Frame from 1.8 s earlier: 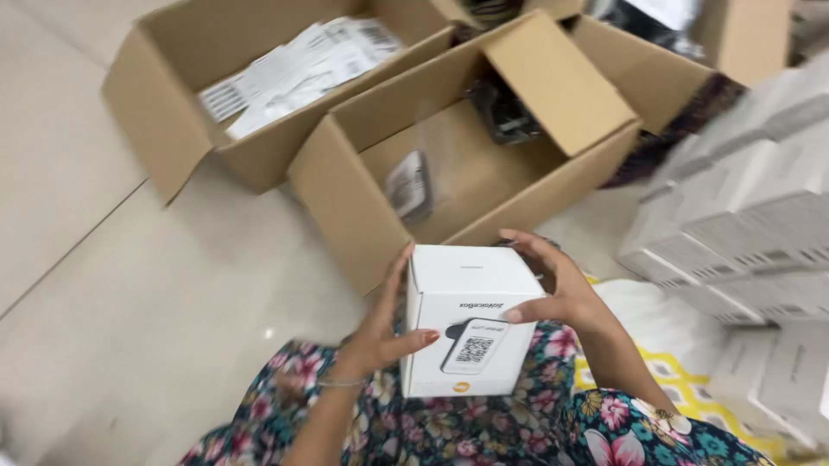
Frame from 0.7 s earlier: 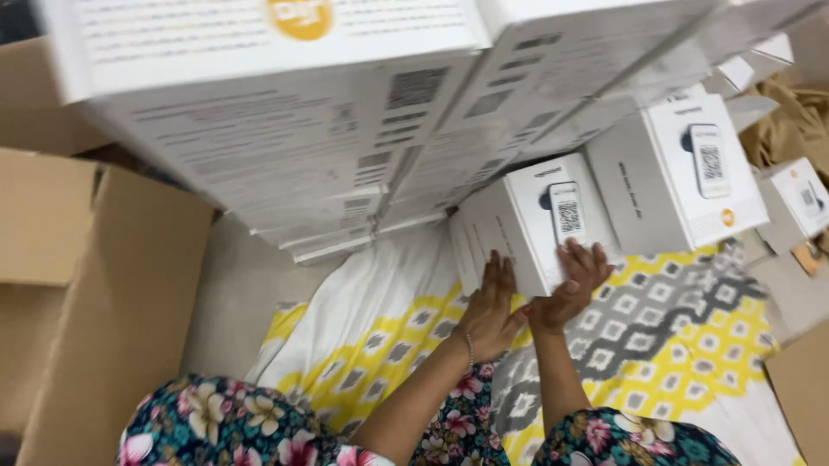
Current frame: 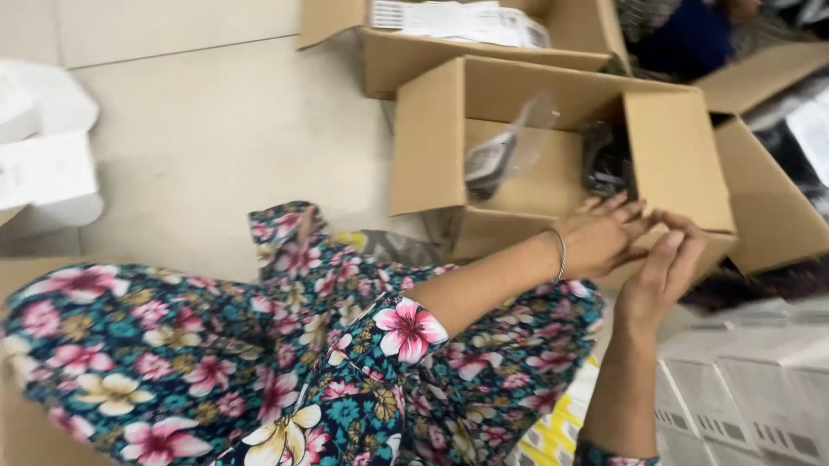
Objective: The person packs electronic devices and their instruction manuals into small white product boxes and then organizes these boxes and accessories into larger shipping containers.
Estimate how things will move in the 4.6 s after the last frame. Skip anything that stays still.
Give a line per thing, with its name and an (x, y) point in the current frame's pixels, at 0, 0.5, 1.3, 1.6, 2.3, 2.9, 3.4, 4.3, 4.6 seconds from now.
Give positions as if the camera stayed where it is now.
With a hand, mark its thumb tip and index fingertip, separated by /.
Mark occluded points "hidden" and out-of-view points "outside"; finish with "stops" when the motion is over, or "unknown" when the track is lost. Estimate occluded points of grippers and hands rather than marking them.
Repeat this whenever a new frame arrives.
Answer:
white product box: hidden (38, 127) (156, 115) (267, 67) (276, 65) (298, 124) (290, 107) stops
plastic-wrapped QR speaker device: (490, 162) (490, 162) (490, 162) (490, 162) (490, 162) (490, 162) (474, 126) (366, 138) (363, 161)
left hand: (643, 260)/(656, 218) (391, 81)/(384, 48) (243, 123)/(224, 120) (291, 100)/(295, 102) outside (311, 159)/(318, 101) (479, 136)/(508, 103) (349, 108)/(352, 121) (339, 136)/(340, 123)
right hand: (679, 233)/(667, 219) (346, 27)/(357, 34) (315, 144)/(326, 138) (325, 125)/(317, 107) (323, 180)/(324, 160) (338, 133)/(348, 94) (528, 140)/(535, 126) (384, 116)/(385, 110) (386, 140)/(377, 136)

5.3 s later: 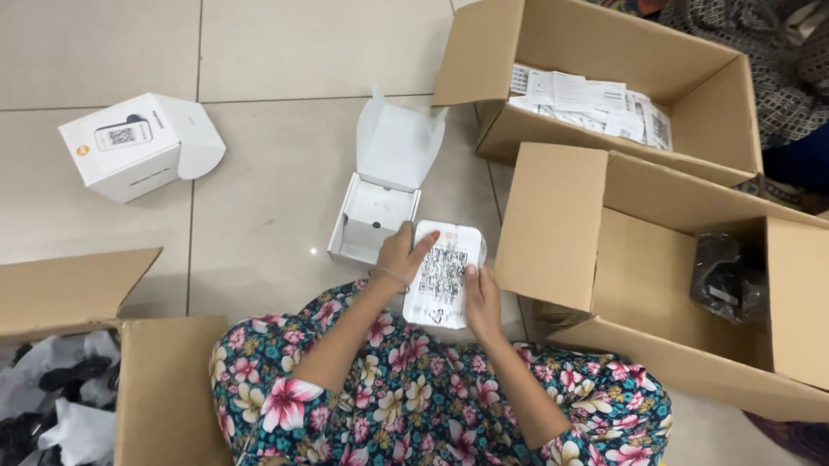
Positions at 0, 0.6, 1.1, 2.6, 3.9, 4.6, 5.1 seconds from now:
white product box: (376, 214) (376, 214) (376, 214) (376, 214) (376, 214) (376, 214) (381, 174)
plastic-wrapped QR speaker device: (442, 274) (402, 220) (396, 231) (345, 213) hidden hidden hidden
QR code card packet: hidden hidden hidden (481, 100) (393, 214) (396, 206) (385, 220)
QR code card packet: hidden hidden hidden (545, 111) (573, 77) (555, 110) (555, 110)
left hand: (436, 236)/(417, 237) (401, 188)/(367, 176) (382, 193)/(358, 186) (501, 111)/(504, 103) (381, 204)/(355, 177) (389, 195)/(379, 172) (356, 112)/(352, 118)
right hand: (470, 269)/(463, 273) (427, 209)/(431, 202) (405, 209)/(424, 185) (566, 120)/(570, 104) (554, 111)/(585, 103) (412, 201)/(428, 182) (445, 126)/(442, 129)

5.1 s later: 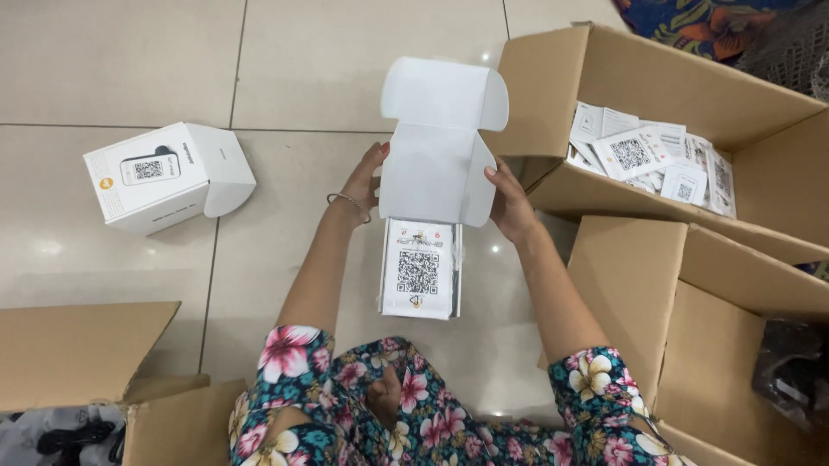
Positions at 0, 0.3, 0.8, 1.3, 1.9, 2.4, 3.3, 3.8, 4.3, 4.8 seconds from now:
white product box: (422, 252) (423, 267) (424, 274) (426, 268) (421, 272) (435, 255) (432, 273) stops
left hand: (386, 148)/(379, 146) (409, 256)/(399, 213) (412, 259)/(405, 222) (415, 257)/(408, 218) (400, 305)/(398, 248) (421, 231)/(394, 232) (399, 234)/(407, 218) (407, 282)/(412, 276) (429, 307)/(407, 272) (435, 309)/(413, 270)
right hand: (491, 166)/(484, 161) (470, 259)/(458, 221) (475, 254)/(464, 224) (479, 246)/(473, 222) (439, 308)/(443, 280) (461, 238)/(462, 254) (478, 242)/(469, 227) (455, 304)/(461, 287) (441, 307)/(462, 276) (448, 300)/(463, 277)

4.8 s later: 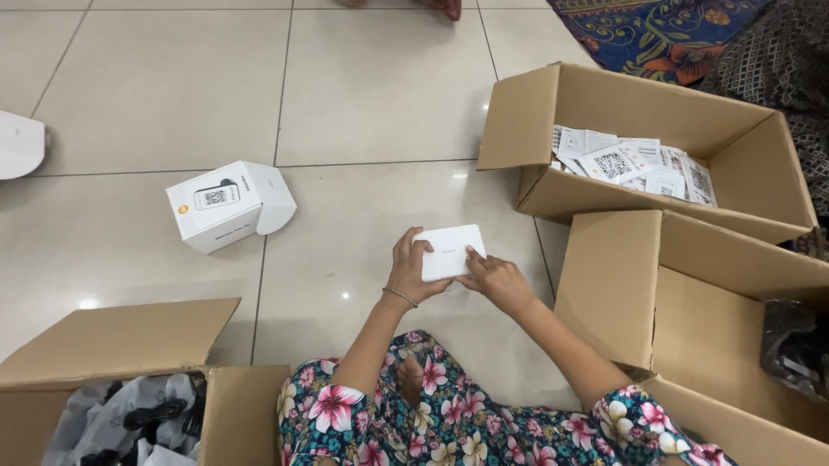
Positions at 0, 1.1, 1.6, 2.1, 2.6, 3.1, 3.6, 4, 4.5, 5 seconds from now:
white product box: (451, 256) (467, 270) (468, 277) (531, 304) outside outside outside hidden hidden hidden
white product box: (225, 206) (225, 206) (225, 206) (225, 206) (225, 206) (225, 206) (225, 206) (225, 206) (236, 214) (379, 256)
left hand: (450, 286)/(431, 251) (450, 289)/(473, 235) (456, 301)/(463, 252) (511, 280)/(519, 234) outside outside outside (589, 304)/(604, 280) (287, 207)/(241, 189) (423, 283)/(400, 237)
right hand: (462, 279)/(474, 260) (471, 298)/(478, 241) (477, 307)/(477, 249) (565, 300)/(574, 258) outside unknown

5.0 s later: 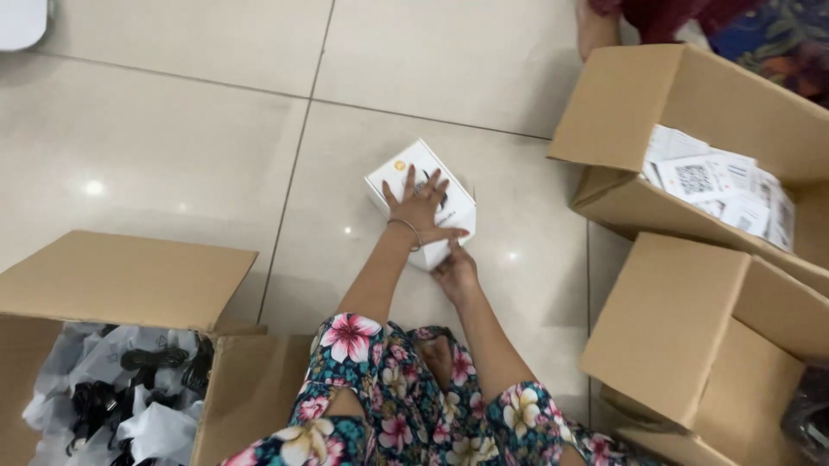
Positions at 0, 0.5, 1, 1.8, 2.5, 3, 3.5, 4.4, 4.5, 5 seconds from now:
white product box: (421, 203) (544, 277) (530, 294) (508, 271) (525, 278) (531, 282) stops
plastic-wrapped QR speaker device: (810, 408) (810, 408) (810, 408) (810, 408) (810, 408) (762, 330) outside (565, 358) (564, 359) (553, 339)
left hand: (465, 240)/(444, 182) (527, 267)/(559, 247) (486, 148)/(509, 123) (474, 301)/(495, 220) (488, 292)/(491, 223) (773, 355)/(772, 345) (826, 388)/outside (541, 308)/(555, 303) (545, 315)/(549, 316) (528, 286)/(505, 287)
right hand: (453, 235)/(438, 237) (581, 274)/(548, 261) (503, 336)/(501, 311) (520, 307)/(532, 255) (581, 312)/(608, 267) (740, 361)/(756, 351) outside (591, 319)/(583, 311) (590, 323)/(575, 320) (578, 324)/(588, 298)

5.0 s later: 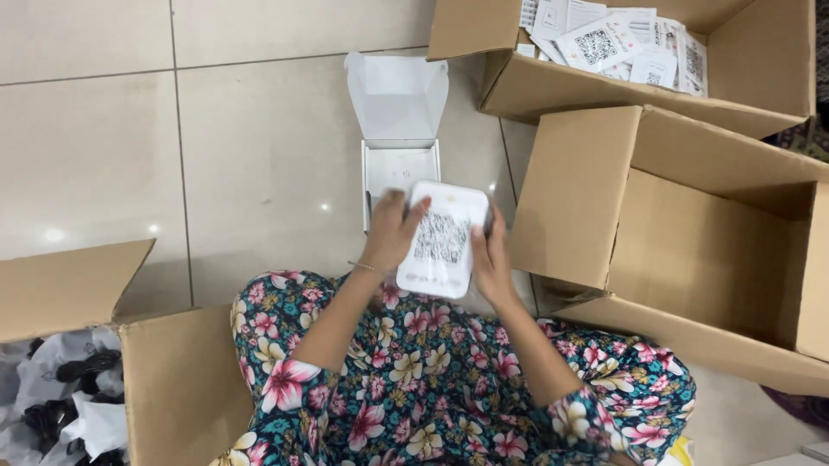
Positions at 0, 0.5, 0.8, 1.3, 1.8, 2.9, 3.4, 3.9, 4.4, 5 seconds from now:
white product box: (400, 175) (400, 175) (400, 175) (391, 154) (396, 155) (386, 152) (386, 152) (386, 152) (386, 152) (382, 164)
plastic-wrapped QR speaker device: (442, 239) (400, 158) (394, 167) (393, 160) (398, 161) (393, 139) (393, 139) hidden hidden hidden
QR code card packet: (597, 45) (597, 45) (597, 45) (597, 45) (597, 45) (562, 68) (580, 31) (412, 185) (404, 189) (396, 196)
left hand: (428, 202)/(412, 211) (389, 137)/(357, 116) (382, 144)/(355, 132) (395, 218)/(343, 135) (395, 222)/(379, 181) (538, 76)/(527, 43) outside/(543, 9) (387, 172)/(378, 191) (312, 100)/(331, 123) (371, 187)/(347, 118)
right hand: (477, 227)/(489, 203) (430, 148)/(441, 134) (418, 148)/(433, 137) (412, 220)/(430, 141) (416, 222)/(426, 149) (571, 88)/(610, 21) outside (417, 147)/(425, 126) (442, 93)/(441, 98) (430, 169)/(417, 114)

